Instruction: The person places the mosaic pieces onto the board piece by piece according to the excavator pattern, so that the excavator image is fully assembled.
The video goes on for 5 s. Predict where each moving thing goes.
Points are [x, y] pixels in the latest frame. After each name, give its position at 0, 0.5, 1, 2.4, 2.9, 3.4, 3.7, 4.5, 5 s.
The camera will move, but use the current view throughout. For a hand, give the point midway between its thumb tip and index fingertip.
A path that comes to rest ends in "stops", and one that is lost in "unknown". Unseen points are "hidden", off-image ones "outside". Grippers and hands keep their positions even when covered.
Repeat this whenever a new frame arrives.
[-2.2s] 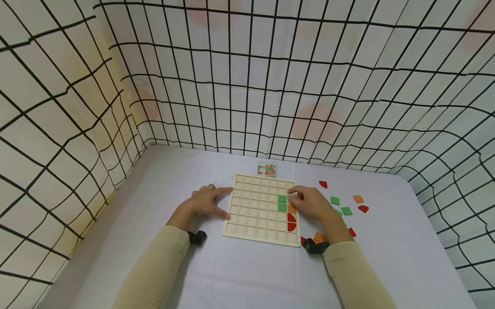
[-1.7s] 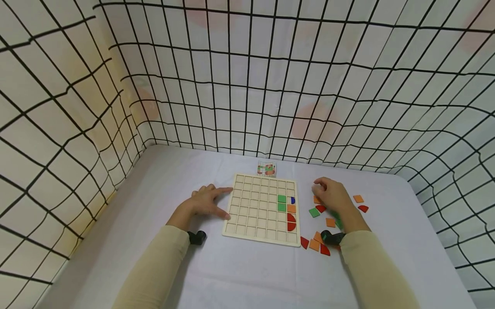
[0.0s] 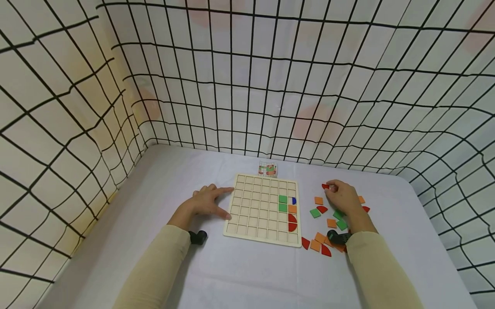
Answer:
red quarter-circle tile: [326, 186] [324, 186] [325, 186] [323, 187] [315, 187] [302, 185] [293, 187] [283, 192] [283, 192]
right hand: [329, 186] [327, 186] [326, 186] [324, 189] [316, 188] [303, 187] [294, 189] [286, 191] [287, 192]

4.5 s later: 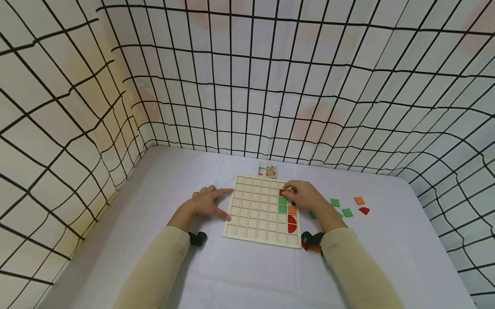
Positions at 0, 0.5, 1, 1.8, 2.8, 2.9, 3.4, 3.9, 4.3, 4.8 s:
orange square tile: hidden hidden hidden hidden [331, 225] [331, 224] [331, 225] [321, 219] [306, 216] [288, 218]
right hand: [285, 192] [286, 193] [289, 193] [315, 211] [334, 226] [334, 226] [335, 227] [323, 221] [310, 218] [292, 218]

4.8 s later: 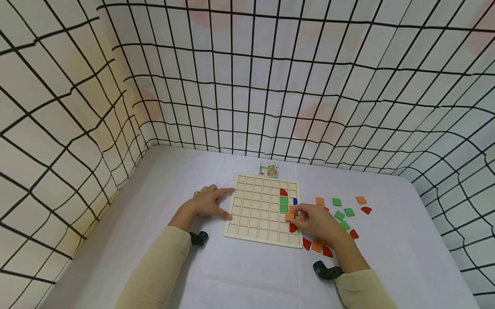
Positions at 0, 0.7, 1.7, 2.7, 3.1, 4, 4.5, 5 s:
orange square tile: [319, 201] [319, 201] [319, 201] [319, 201] [319, 200] [315, 202] [308, 207] [299, 214]
right hand: [294, 217] [288, 219] [307, 208] [325, 201] [323, 201] [319, 204] [312, 209] [304, 216]

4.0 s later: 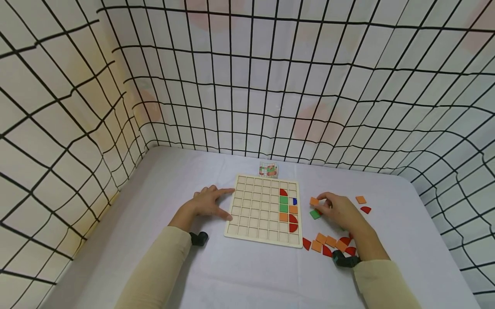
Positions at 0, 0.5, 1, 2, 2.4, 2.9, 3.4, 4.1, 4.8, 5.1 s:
orange square tile: [315, 202] [307, 207] [299, 214] [285, 226] stops
right hand: [318, 204] [312, 209] [303, 216] [288, 229] [287, 228] [287, 227] [303, 219] [322, 220] [320, 217] [319, 217]

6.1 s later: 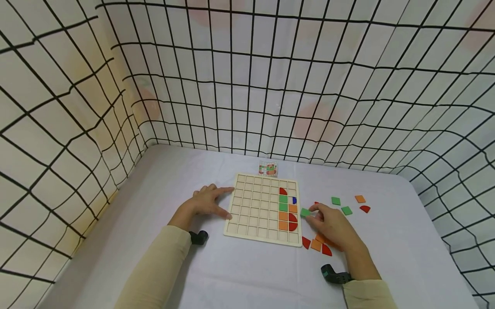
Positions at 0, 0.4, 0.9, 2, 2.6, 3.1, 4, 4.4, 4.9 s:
green square tile: [305, 212] [289, 208] [277, 207] stops
red quarter-circle tile: [316, 203] [316, 203] [316, 203] [316, 203] [319, 205] [317, 206] [313, 205] [300, 203] [286, 200]
right hand: [310, 215] [296, 212] [283, 209] [286, 206] [317, 205] [319, 206] [317, 205] [305, 203] [290, 202]

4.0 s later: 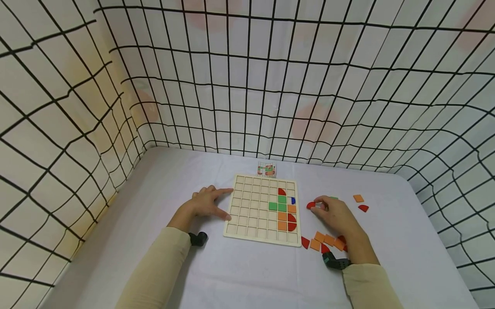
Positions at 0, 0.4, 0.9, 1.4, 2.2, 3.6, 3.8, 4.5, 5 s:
red quarter-circle tile: [311, 205] [298, 203] [284, 201] [275, 198] stops
right hand: [316, 205] [303, 203] [288, 202] [278, 198] [277, 197] [355, 196] [363, 199] stops

